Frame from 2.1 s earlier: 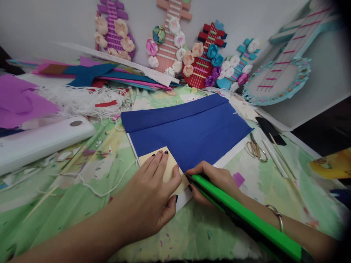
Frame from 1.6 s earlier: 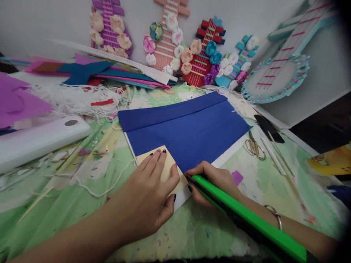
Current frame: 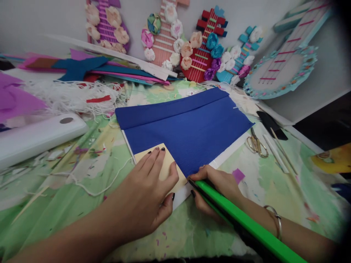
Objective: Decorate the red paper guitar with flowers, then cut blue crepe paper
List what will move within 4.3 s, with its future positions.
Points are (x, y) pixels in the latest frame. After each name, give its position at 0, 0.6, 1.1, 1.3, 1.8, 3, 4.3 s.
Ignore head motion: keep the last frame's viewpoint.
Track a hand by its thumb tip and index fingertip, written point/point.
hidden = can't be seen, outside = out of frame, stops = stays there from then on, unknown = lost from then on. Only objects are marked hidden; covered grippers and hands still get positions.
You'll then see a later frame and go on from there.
green utility knife: (240, 221) (242, 221) (240, 223) (260, 220) (262, 125) (170, 126) (169, 127)
left hand: (171, 194)/(177, 169) (170, 193)/(177, 168) (170, 194)/(177, 169) (171, 193)/(176, 168) (173, 194)/(175, 167) (167, 173)/(171, 165) (169, 179)/(172, 166)
right hand: (199, 191)/(194, 182) (200, 193)/(196, 185) (200, 194)/(196, 187) (204, 194)/(204, 185) (203, 138)/(204, 123) (153, 146)/(144, 138) (151, 146)/(141, 139)

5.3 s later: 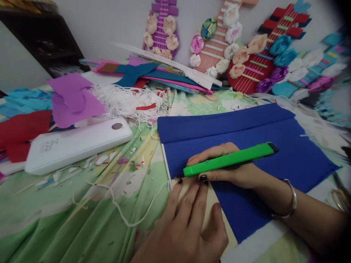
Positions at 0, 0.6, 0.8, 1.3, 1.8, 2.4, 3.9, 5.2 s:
green utility knife: (229, 161) (230, 159) (232, 159) (233, 160) (234, 157) (237, 157) (240, 157) (243, 157)
left hand: (214, 233)/(218, 209) (215, 236)/(217, 209) (216, 239)/(218, 210) stops
right hand: (201, 180)/(190, 165) (202, 178)/(191, 165) (204, 178)/(193, 165) (205, 180)/(194, 165) (207, 178)/(196, 164) (211, 177)/(199, 163) (212, 176)/(201, 162) (214, 177)/(203, 163)

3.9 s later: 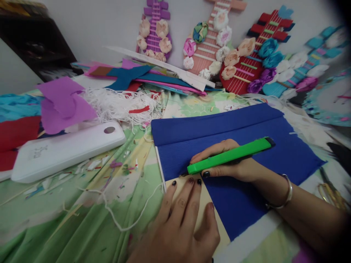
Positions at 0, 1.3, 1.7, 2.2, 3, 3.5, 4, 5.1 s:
green utility knife: (229, 156) (232, 156) (233, 156) (236, 154) (243, 152) (245, 151) (246, 150) (247, 149)
right hand: (204, 177)/(193, 163) (206, 177)/(195, 163) (207, 176)/(196, 162) (210, 175)/(199, 161) (214, 172)/(204, 159) (217, 170)/(206, 159) (219, 170)/(207, 158) (221, 169)/(209, 157)

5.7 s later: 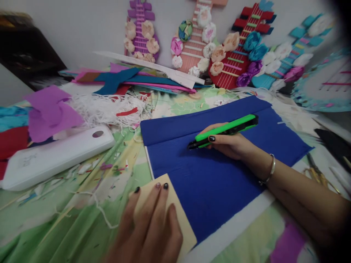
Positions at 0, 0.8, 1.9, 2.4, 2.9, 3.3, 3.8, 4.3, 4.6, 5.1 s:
green utility knife: (225, 131) (224, 129) (224, 129) (224, 131) (321, 116) (278, 259) (255, 241) (261, 253) (263, 253) (264, 255)
pale yellow square paper template: (162, 217) (123, 217) stops
left hand: (168, 230)/(173, 211) outside/(198, 230) (200, 245)/(209, 224) (192, 247)/(207, 225) (203, 251)/(209, 225) (208, 244)/(211, 221) (202, 258)/(215, 227) outside/(216, 234) (196, 262)/(216, 237) (197, 261)/(221, 240)
right hand: (209, 139)/(201, 135) (211, 135)/(205, 131) (213, 137)/(206, 132) (213, 137)/(206, 132) (282, 113)/(226, 94) (241, 241)/(240, 230) (238, 220)/(226, 219) (233, 235)/(231, 244) (239, 241)/(234, 245) (240, 242)/(234, 244)

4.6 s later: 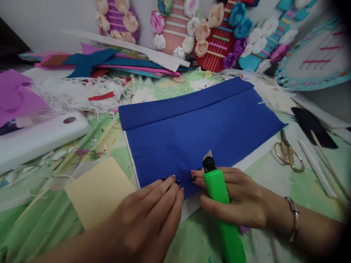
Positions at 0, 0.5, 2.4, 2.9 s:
green utility knife: (223, 207) (223, 208) (218, 203) (220, 196)
right hand: (205, 200)/(201, 204) (206, 201)/(201, 204) (205, 191)/(197, 190) (207, 186)/(199, 185)

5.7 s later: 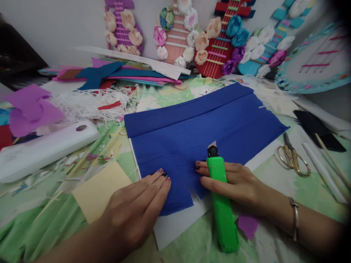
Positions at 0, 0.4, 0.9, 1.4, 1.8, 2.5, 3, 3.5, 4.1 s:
green utility knife: (221, 196) (225, 199) (220, 197) (221, 194) (221, 193) (222, 188) (221, 186) (221, 187) (218, 180)
right hand: (212, 186)/(201, 183) (210, 198)/(202, 186) (208, 193)/(197, 176) (210, 192)/(196, 172) (211, 191)/(196, 171) (206, 197)/(199, 171) (206, 192)/(197, 167) (207, 194)/(198, 170) (204, 190)/(198, 165)

